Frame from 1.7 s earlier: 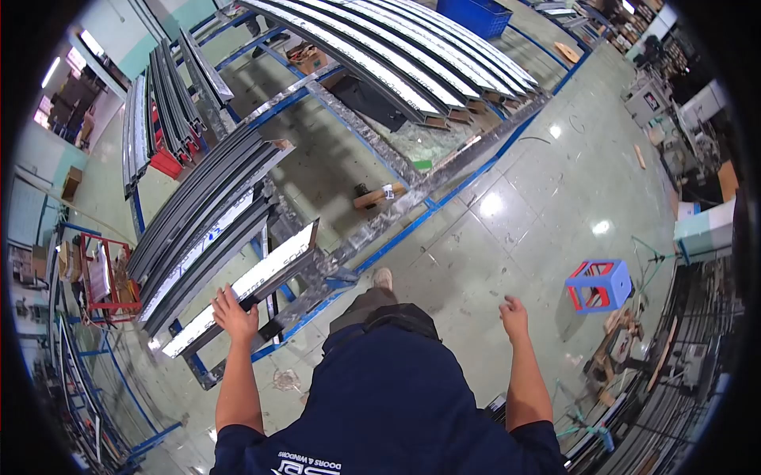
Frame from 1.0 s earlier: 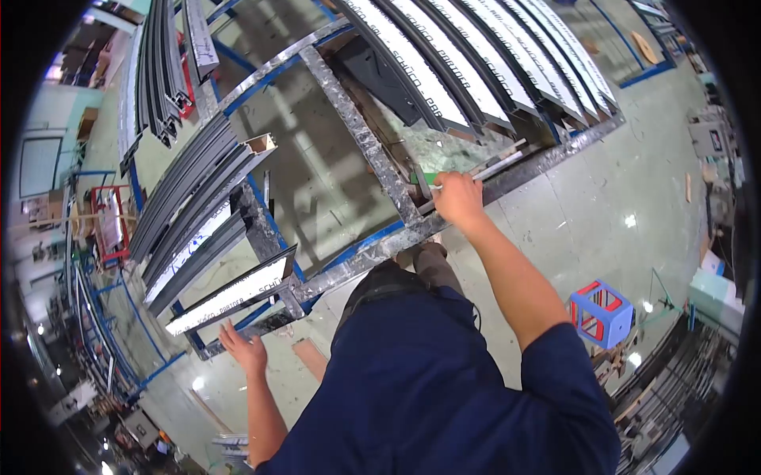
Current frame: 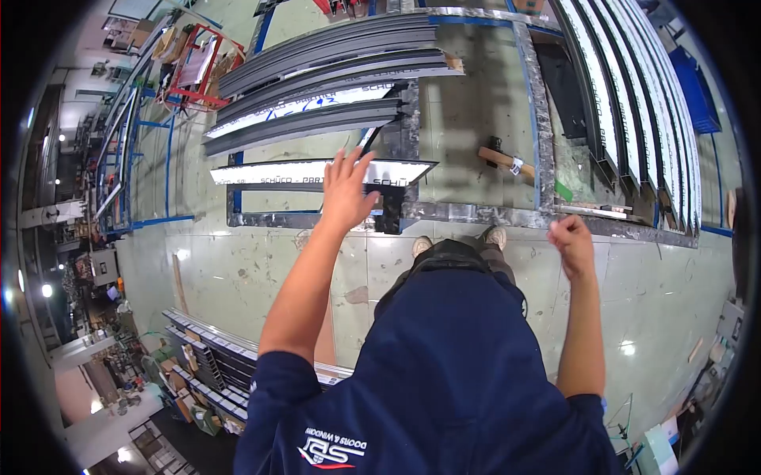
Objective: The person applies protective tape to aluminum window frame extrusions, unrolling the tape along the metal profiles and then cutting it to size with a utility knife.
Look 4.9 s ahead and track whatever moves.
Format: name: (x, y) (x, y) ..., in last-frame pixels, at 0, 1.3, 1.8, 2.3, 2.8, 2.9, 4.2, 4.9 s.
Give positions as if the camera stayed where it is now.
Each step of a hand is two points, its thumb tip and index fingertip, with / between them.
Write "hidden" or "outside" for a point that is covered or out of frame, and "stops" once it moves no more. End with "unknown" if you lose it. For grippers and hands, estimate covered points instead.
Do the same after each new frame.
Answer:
utility knife blade: (554, 223) (542, 233) (485, 279) (478, 279) (481, 278) (480, 277) (480, 287) (485, 286)
left hand: (375, 192)/(371, 154) (423, 167)/(424, 164) (429, 175)/(420, 159) (425, 166)/(417, 163) (424, 170)/(413, 164) (421, 170)/(414, 163) (415, 176)/(402, 167) (408, 180)/(399, 169)
right hand: (551, 224)/(560, 226) (534, 243)/(549, 229) (483, 278)/(491, 268) (471, 290)/(477, 284) (478, 286)/(481, 285) (476, 285)/(480, 284) (473, 290)/(486, 283) (480, 287)/(482, 285)

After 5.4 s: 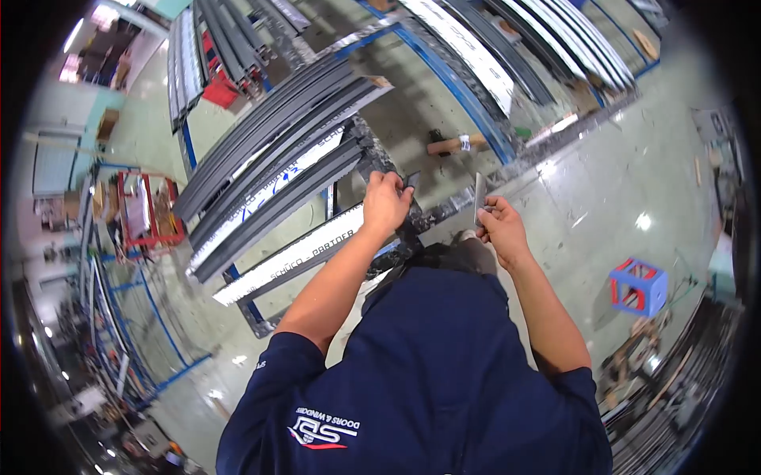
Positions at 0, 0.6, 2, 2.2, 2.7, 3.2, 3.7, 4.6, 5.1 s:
short aluminum profile with white tape: (312, 249) (320, 235) (334, 223) (332, 224) (330, 226) (327, 238) (327, 238) (310, 245) (319, 242)
utility knife blade: (480, 197) (381, 188) hidden hidden hidden (405, 197) (388, 125) (502, 174) (492, 162)
small dark offcut piece: hidden hidden hidden hidden hidden (370, 279) (385, 269) hidden hidden
left hand: (409, 191)/(398, 187) (410, 193)/(405, 199) (414, 174)/(407, 180) (410, 176)/(404, 182) (409, 176)/(404, 182) (361, 283)/(369, 288) (368, 272)/(362, 265) (344, 191)/(338, 196) (339, 244)/(304, 226)
right hand: (480, 210)/(480, 202) (385, 177)/(380, 175) (399, 183)/(394, 181) (400, 182)/(396, 181) (400, 182)/(396, 180) (400, 188)/(394, 182) (400, 122)/(406, 121) (510, 181)/(516, 186) (501, 170)/(507, 175)

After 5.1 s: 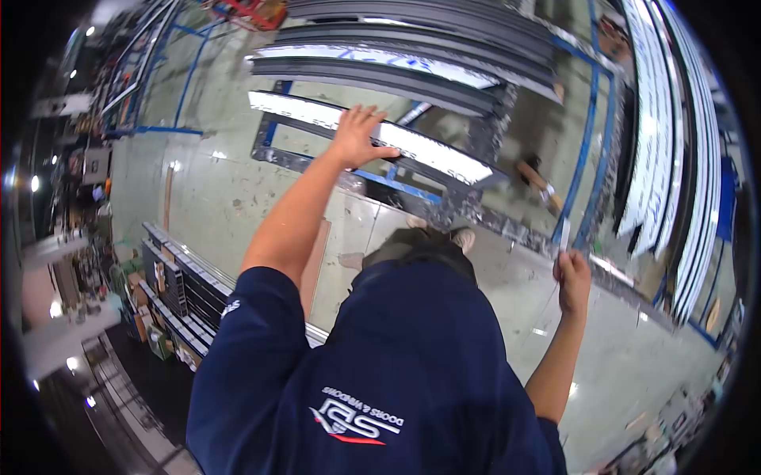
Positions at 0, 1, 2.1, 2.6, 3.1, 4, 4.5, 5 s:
utility knife blade: (564, 240) (430, 345) (393, 343) (404, 344) (413, 388) (275, 134) (259, 97) (258, 99)
small dark offcut piece: hidden hidden hidden (488, 210) (402, 300) hidden hidden (243, 97)
left hand: (395, 154)/(384, 113) (424, 284)/(451, 269) (464, 193)/(460, 192) (485, 215)/(488, 208) (400, 300)/(403, 297) (260, 103)/(261, 104) (258, 102)/(257, 106) (244, 92)/(246, 94)
right hand: (562, 253)/(561, 260) (426, 351)/(420, 353) (392, 345)/(390, 346) (404, 347)/(398, 348) (410, 390)/(405, 391) (275, 144)/(282, 127) (259, 105)/(264, 91) (257, 107)/(262, 95)

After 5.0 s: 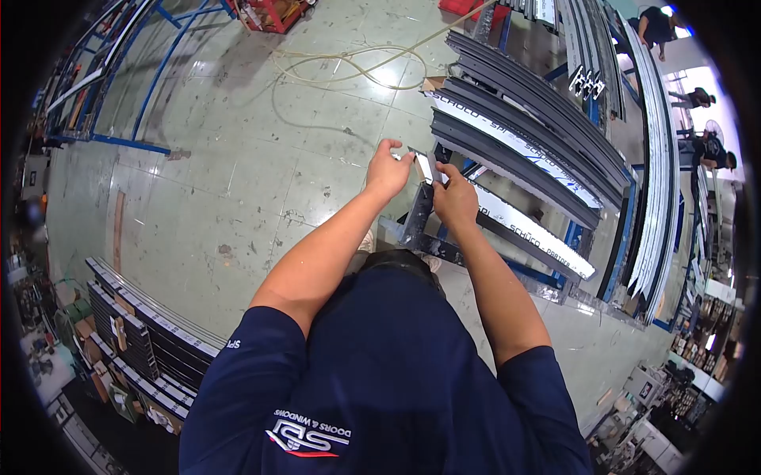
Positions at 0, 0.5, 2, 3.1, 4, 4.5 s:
small dark offcut piece: (397, 154) (416, 156) (404, 175) hidden hidden hidden
left hand: (407, 150)/(398, 150) (418, 157)/(416, 154) (419, 174)/(410, 174) (436, 167)/(433, 173) unknown

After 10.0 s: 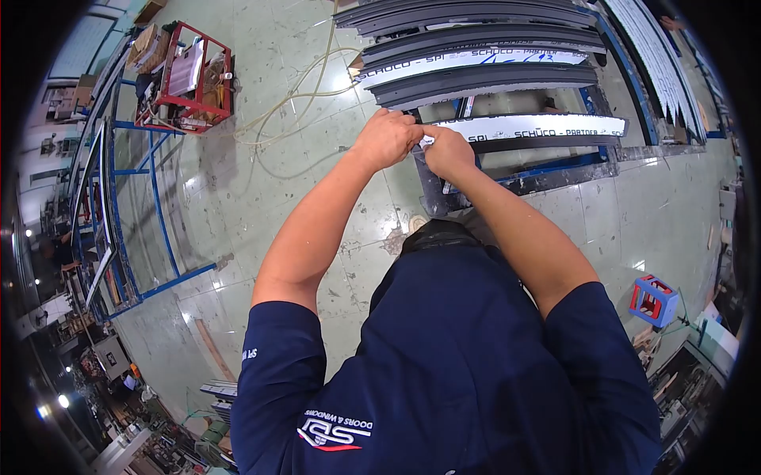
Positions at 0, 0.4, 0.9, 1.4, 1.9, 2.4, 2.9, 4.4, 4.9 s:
short aluminum profile with white tape: (509, 132) (509, 132) (509, 132) (509, 132) (509, 132) (509, 132) (529, 128) (540, 127) (543, 127)
utility knife blade: (426, 140) (426, 147) (423, 151) (422, 151) (418, 157) (462, 198) (591, 184) (657, 183) (673, 190)
left hand: (412, 139)/(413, 139) (413, 137)/(414, 136) (410, 135)/(411, 133) (409, 132)/(411, 131) (406, 129)/(402, 125) (361, 161)/(364, 155) (552, 134)/(542, 104) (640, 143)/(643, 129) (634, 129)/(630, 124)
right hand: (430, 147)/(419, 134) (430, 153)/(426, 142) (429, 157)/(425, 145) (431, 159)/(425, 147) (427, 165)/(421, 153) (478, 210)/(469, 188) (599, 201)/(595, 184) (659, 195)/(656, 184) (675, 200)/(673, 191)

